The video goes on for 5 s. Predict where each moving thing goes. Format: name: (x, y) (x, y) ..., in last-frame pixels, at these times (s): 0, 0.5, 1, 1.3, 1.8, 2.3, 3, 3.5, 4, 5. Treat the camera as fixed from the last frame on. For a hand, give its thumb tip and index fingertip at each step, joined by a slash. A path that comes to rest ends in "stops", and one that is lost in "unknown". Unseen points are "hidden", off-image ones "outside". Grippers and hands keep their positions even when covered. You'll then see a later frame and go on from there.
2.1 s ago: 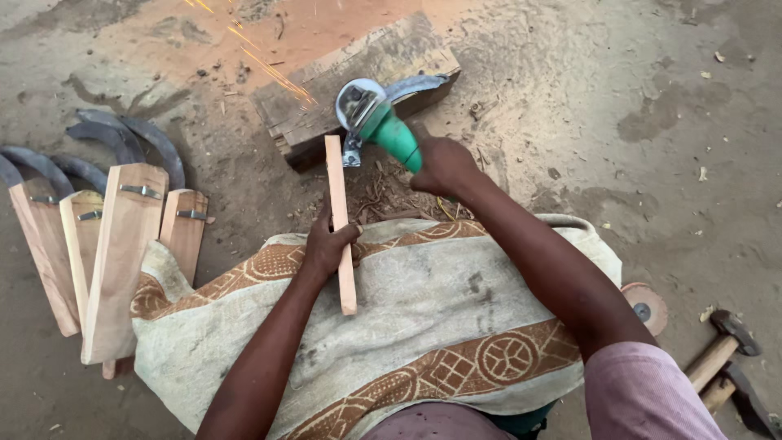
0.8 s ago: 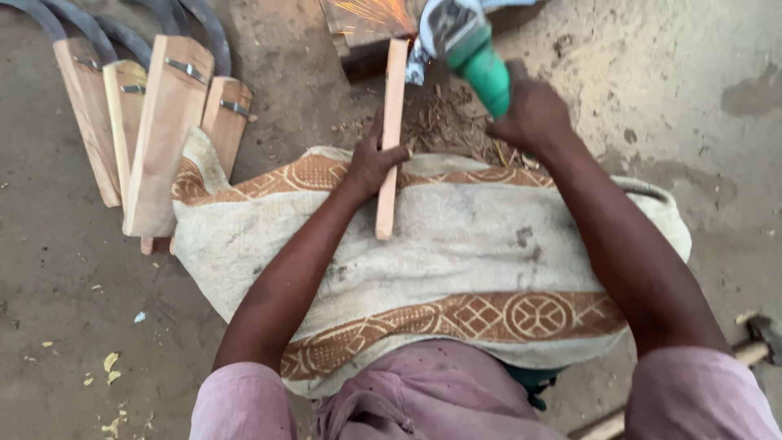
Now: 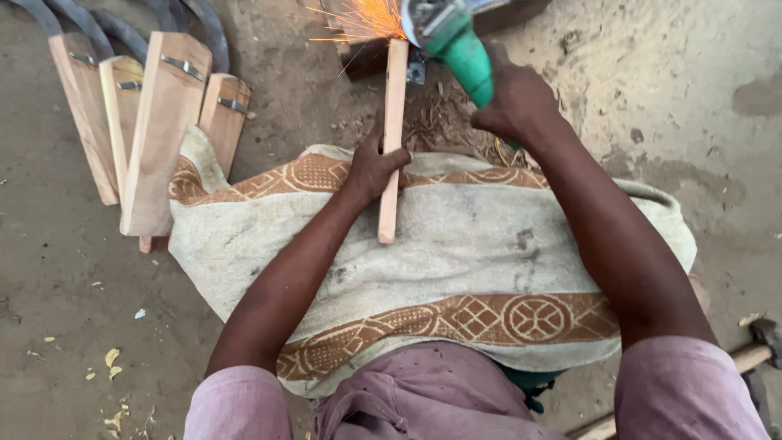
green angle grinder: (459, 51) (546, 13) (510, 30) (487, 45) (491, 35) (525, 20) (530, 35) (554, 50) (542, 48) (476, 63)
curved blade cutter with wooden base: (393, 120) (395, 121) (392, 117) (389, 116) (392, 116) (390, 132) (394, 141) (404, 146) (407, 147) (402, 139)
left hand: (403, 159)/(382, 111) (408, 158)/(390, 108) (407, 134)/(385, 100) (401, 127)/(389, 99) (406, 126)/(399, 115) (406, 141)/(396, 125) (411, 153)/(394, 133) (421, 166)/(398, 132) (436, 181)/(399, 132) (423, 178)/(395, 126)
right hand: (479, 119)/(490, 44) (527, 76)/(569, 12) (496, 98)/(532, 29) (488, 115)/(515, 44) (490, 111)/(518, 27) (512, 82)/(548, 15) (516, 84)/(555, 24) (531, 81)/(570, 53) (528, 85)/(562, 53) (494, 122)/(503, 58)

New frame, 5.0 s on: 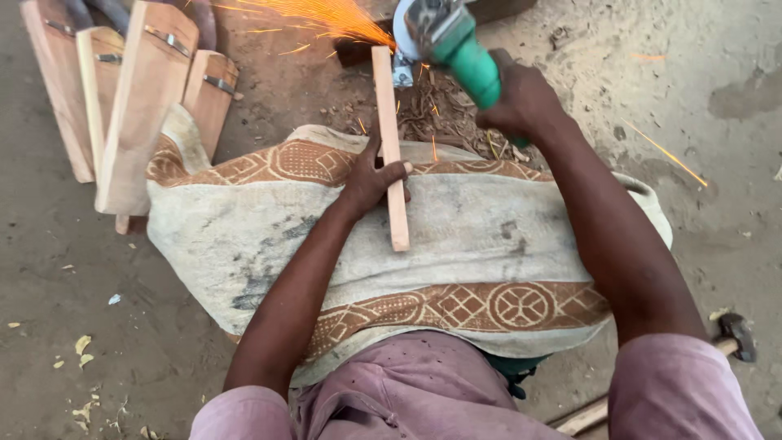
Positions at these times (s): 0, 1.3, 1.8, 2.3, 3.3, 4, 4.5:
green angle grinder: (464, 56) (491, 13) (444, 36) (504, 44) (548, 55) (510, 69) (495, 67)
curved blade cutter with wooden base: (389, 128) (385, 134) (389, 129) (400, 134) (408, 135) (406, 136) (403, 127)
left hand: (408, 169)/(382, 115) (407, 178)/(398, 144) (411, 173)/(384, 118) (420, 175)/(389, 119) (426, 172)/(391, 115) (423, 174)/(395, 121) (421, 167)/(388, 111)
right hand: (479, 116)/(491, 53) (479, 86)/(504, 55) (465, 98)/(482, 51) (495, 90)/(529, 47) (530, 88)/(564, 59) (498, 99)/(526, 58) (496, 118)/(517, 54)

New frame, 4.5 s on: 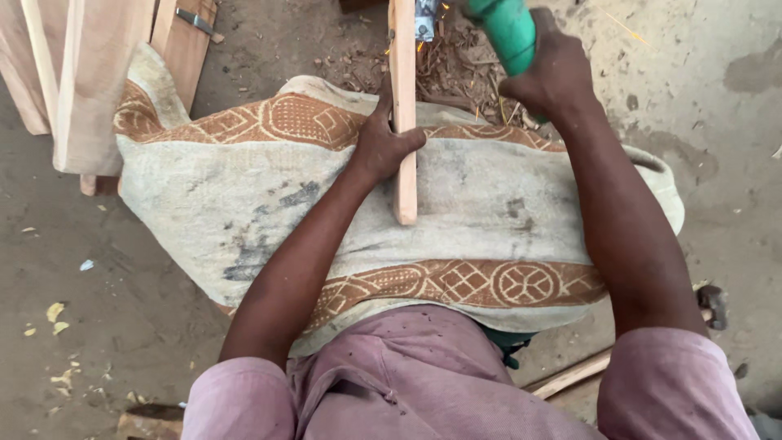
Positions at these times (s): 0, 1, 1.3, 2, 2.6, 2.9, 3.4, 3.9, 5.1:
green angle grinder: (510, 29) (497, 8) (486, 10) (502, 10) (501, 23) (526, 15) (550, 47) (572, 50) (506, 32)
curved blade cutter with wooden base: (404, 92) (398, 88) (397, 98) (399, 108) (394, 109) (395, 111) (391, 113) (398, 105) (394, 93)
left hand: (422, 137)/(389, 72) (416, 138)/(385, 82) (422, 141)/(397, 94) (427, 151)/(395, 97) (428, 160)/(380, 95) (424, 161)/(377, 98) (422, 163)/(368, 96) (427, 162)/(374, 93) (411, 140)/(375, 68)
right hand: (505, 88)/(534, 17) (490, 86)/(517, 23) (480, 84)/(508, 14) (479, 68)/(521, 1) (489, 60)/(522, 25) (506, 53)/(540, 24) (518, 38)/(550, 12) (527, 22)/(546, 12) (496, 72)/(518, 34)

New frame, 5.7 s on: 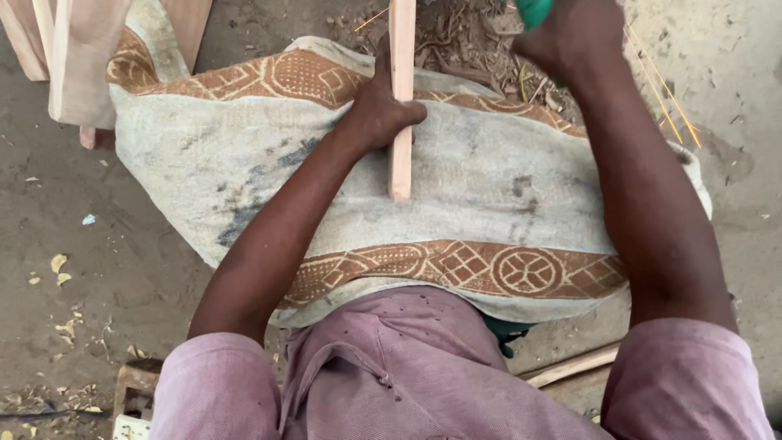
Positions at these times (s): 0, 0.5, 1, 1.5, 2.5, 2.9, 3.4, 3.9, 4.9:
green angle grinder: (534, 11) (552, 4) outside outside outside outside outside (599, 25) (590, 35)
curved blade cutter with wooden base: (402, 64) (397, 65) (387, 56) (385, 57) (395, 69) (402, 71) (401, 70) (403, 75) (406, 74)
left hand: (417, 115)/(382, 35) (424, 96)/(386, 22) (409, 83)/(381, 25) (408, 87)/(383, 38) (417, 118)/(385, 46) (427, 126)/(382, 57) (428, 127)/(376, 62) (431, 131)/(380, 61) (429, 127)/(385, 58)
right hand: (521, 46)/(551, 4) (525, 38)/outside (506, 49)/outside (496, 49)/outside outside (522, 33)/outside (521, 19)/outside (566, 3)/outside outside

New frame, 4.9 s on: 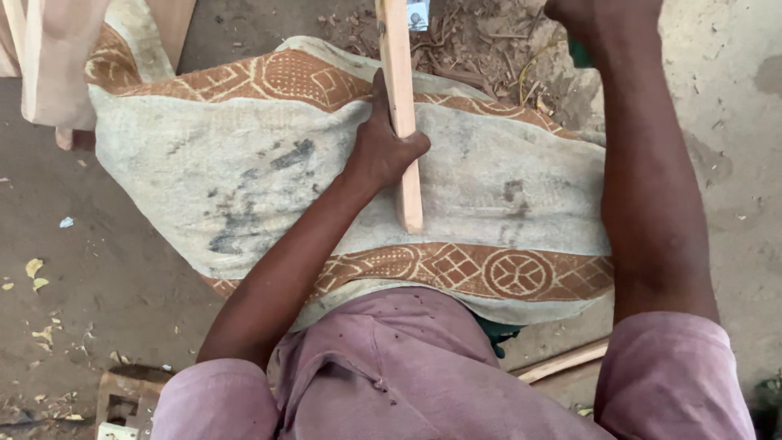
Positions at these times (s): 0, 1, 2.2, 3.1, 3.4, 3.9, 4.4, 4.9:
green angle grinder: (579, 49) outside outside outside outside outside outside outside
curved blade cutter with wooden base: (398, 83) (380, 51) (385, 73) (392, 97) (399, 107) (393, 93) (372, 69) (373, 65)
left hand: (421, 137)/(377, 66) (402, 100)/(385, 48) (416, 110)/(395, 68) (426, 137)/(404, 104) (430, 149)/(396, 97) (424, 135)/(396, 86) (394, 119)/(368, 40) (400, 119)/(368, 52)
right hand: (547, 13)/(566, 6) (502, 47)/outside (486, 35)/outside (497, 44)/outside (510, 36)/outside (520, 26)/outside (491, 56)/outside (487, 52)/outside

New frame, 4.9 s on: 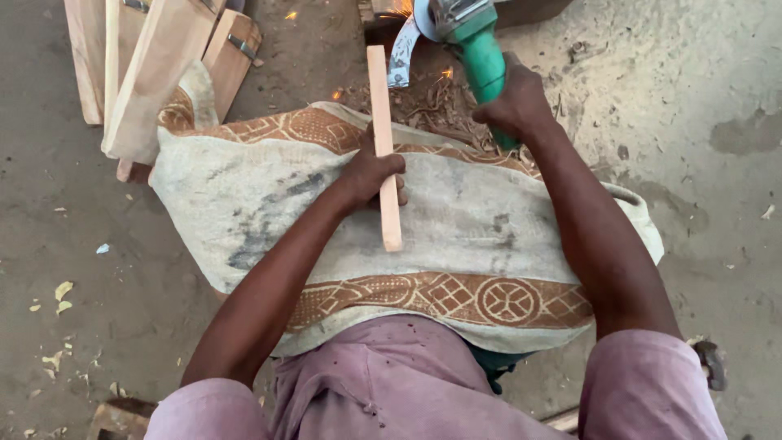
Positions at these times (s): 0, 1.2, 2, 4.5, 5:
green angle grinder: (479, 51) (490, 25) (521, 46) (460, 26) (503, 28)
right hand: (475, 121)/(494, 75) (482, 91)/(510, 48) (504, 106)/(533, 72) (458, 91)/(460, 53) (490, 89)/(511, 55)

